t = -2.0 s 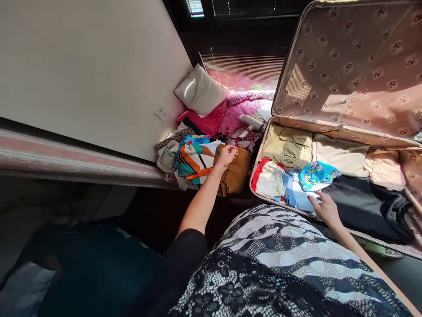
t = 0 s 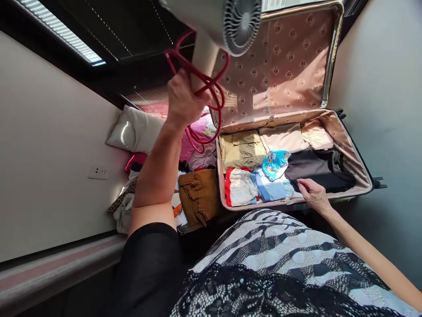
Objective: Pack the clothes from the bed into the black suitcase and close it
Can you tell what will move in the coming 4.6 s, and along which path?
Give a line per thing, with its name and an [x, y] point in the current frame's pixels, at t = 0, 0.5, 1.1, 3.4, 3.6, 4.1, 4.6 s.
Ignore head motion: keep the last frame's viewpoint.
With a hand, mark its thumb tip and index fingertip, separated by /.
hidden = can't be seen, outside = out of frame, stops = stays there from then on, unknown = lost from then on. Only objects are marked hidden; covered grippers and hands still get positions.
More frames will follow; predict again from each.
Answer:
white hair dryer with red cord: [211, 22] [296, 141] [297, 150] [290, 146] stops
mustard brown folded trousers: [199, 195] [199, 195] [199, 195] [193, 201] [196, 180] [244, 143] [246, 142]
left hand: [203, 95]/[199, 83] [277, 159]/[278, 152] [275, 175]/[277, 166] unknown
right hand: [299, 184]/[295, 184] [330, 191]/[325, 188] [324, 181]/[319, 179] [201, 187]/[197, 184] [212, 170]/[208, 163] [253, 143]/[260, 138] [247, 151]/[248, 142]

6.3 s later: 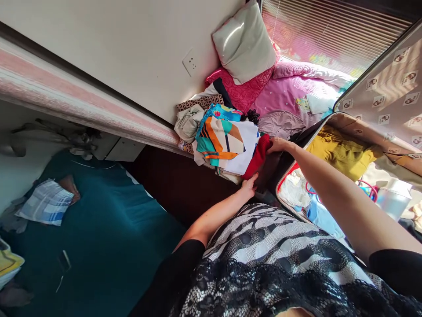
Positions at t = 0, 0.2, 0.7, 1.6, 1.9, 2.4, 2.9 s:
red and brown knit sweater: [263, 162] [265, 162] [334, 179] [338, 210] [334, 209] [343, 215] [329, 209]
left hand: [260, 172]/[256, 173] [258, 174]/[254, 172] [279, 180]/[274, 169] [304, 210]/[322, 199] [306, 207]/[318, 202] [310, 207]/[323, 203] [306, 214]/[320, 202]

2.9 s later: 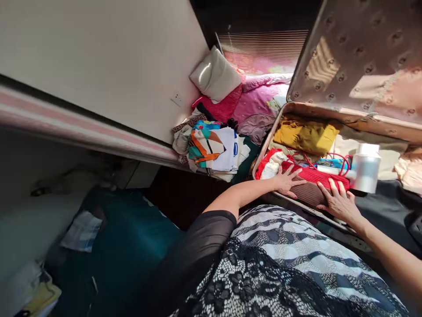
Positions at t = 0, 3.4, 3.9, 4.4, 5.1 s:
teal, orange and white patterned garment: [206, 146] [203, 146] [287, 158] [288, 156] [284, 157]
left hand: [293, 197]/[305, 182] [191, 151]/[194, 146] [282, 132]/[282, 129] [297, 128]/[293, 121] [280, 191]/[294, 183]
right hand: [315, 202]/[317, 184] [221, 145]/[229, 141] [289, 179]/[293, 178] [280, 181]/[282, 180] [285, 141]/[286, 133]

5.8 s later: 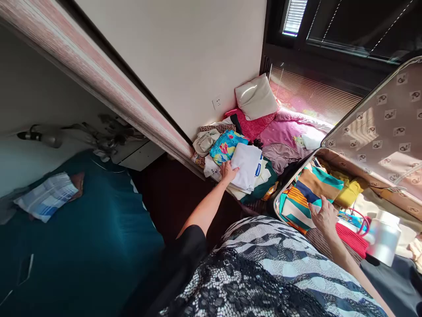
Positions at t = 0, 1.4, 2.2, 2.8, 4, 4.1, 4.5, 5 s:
white folded shirt with blue label: [246, 166] [314, 195] outside outside stops
white T-shirt with print: [262, 174] [262, 174] [262, 174] [262, 174] [247, 167] [247, 167] [248, 170] [288, 174]
left hand: [237, 169]/[232, 162] [293, 188]/[292, 172] [353, 260]/[346, 239] [322, 238]/[316, 229] [237, 169]/[234, 165] [238, 170]/[235, 165] [246, 171]/[243, 166] [279, 183]/[279, 177]
right hand: [311, 203]/[320, 196] [335, 207]/[308, 198] outside [417, 292]/outside [373, 260]/[377, 251] [372, 258]/[375, 252] [363, 251]/[362, 249] [335, 226]/[323, 203]

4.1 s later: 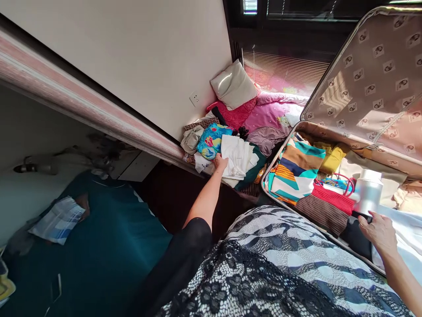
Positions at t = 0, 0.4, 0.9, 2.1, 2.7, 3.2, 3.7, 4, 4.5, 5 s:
white T-shirt with print: [237, 156] [238, 158] [273, 153] [312, 187] [315, 188] [307, 188] [296, 186] stops
left hand: [227, 160]/[224, 155] [233, 159]/[230, 155] [259, 162]/[260, 157] [303, 170]/[308, 162] [279, 165]/[281, 166] [278, 180]/[283, 178] [304, 186]/[307, 174] [306, 168]/[313, 158] [303, 164]/[308, 164] [304, 163]/[306, 165]
right hand: [359, 214]/[363, 209] [350, 209]/[350, 208] [314, 190]/[305, 173] [334, 203]/[334, 202] [299, 216]/[296, 212] unknown

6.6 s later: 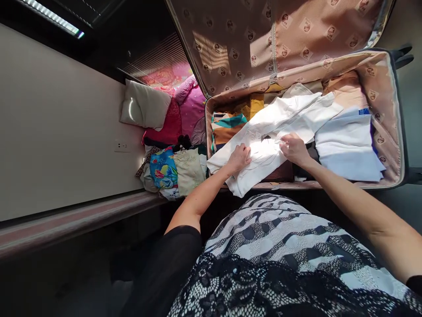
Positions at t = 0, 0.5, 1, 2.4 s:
left hand: [251, 162]/[250, 151] [236, 140]/[234, 141] [231, 141]/[230, 141] [216, 162]/[215, 163]
right hand: [283, 144]/[280, 139] [270, 149]/[267, 152] [276, 160]/[272, 160] [245, 189]/[243, 188]

